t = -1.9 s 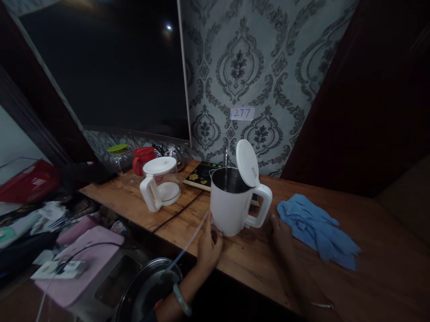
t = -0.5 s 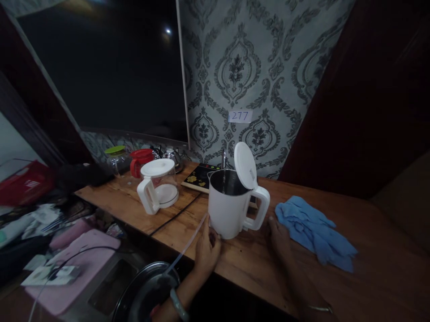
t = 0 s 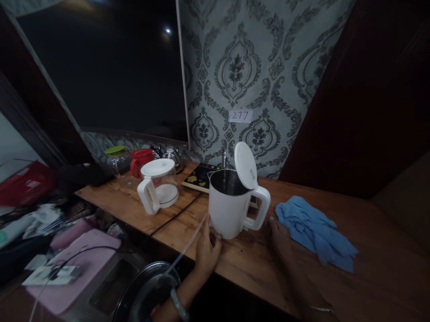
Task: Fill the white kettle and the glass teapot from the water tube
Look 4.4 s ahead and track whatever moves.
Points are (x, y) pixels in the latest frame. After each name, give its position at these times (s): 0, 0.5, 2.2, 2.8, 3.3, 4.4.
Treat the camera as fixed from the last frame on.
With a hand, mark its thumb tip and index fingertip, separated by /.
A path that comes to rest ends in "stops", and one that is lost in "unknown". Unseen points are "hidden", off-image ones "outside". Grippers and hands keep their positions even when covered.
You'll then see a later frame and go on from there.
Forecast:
right hand: (270, 215)/(270, 230) (270, 214)/(271, 230) (270, 216)/(271, 230) (270, 215)/(270, 230) (269, 215)/(270, 230) (257, 224)/(253, 224)

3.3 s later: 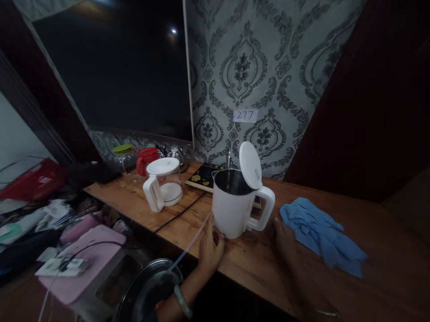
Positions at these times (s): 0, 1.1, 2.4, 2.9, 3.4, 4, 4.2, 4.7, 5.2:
right hand: (274, 216)/(274, 231) (261, 224)/(256, 224) (267, 218)/(265, 229) (269, 224)/(263, 226) (266, 226)/(262, 227) (256, 232)/(253, 228) (257, 231)/(255, 232) (256, 229)/(254, 228) (254, 234)/(254, 228)

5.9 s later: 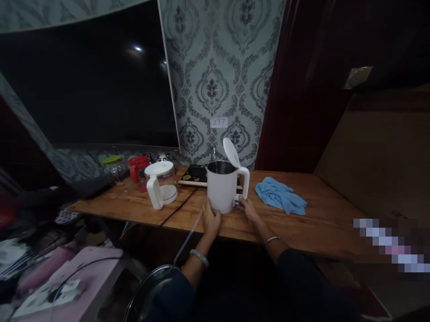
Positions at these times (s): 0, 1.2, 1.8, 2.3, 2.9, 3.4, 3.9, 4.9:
right hand: (238, 196)/(236, 197) (237, 216)/(232, 199) (236, 215)/(233, 198) (236, 215)/(234, 198) (237, 216)/(233, 201) (239, 215)/(237, 199) (238, 215)/(236, 202) (238, 214)/(234, 208)

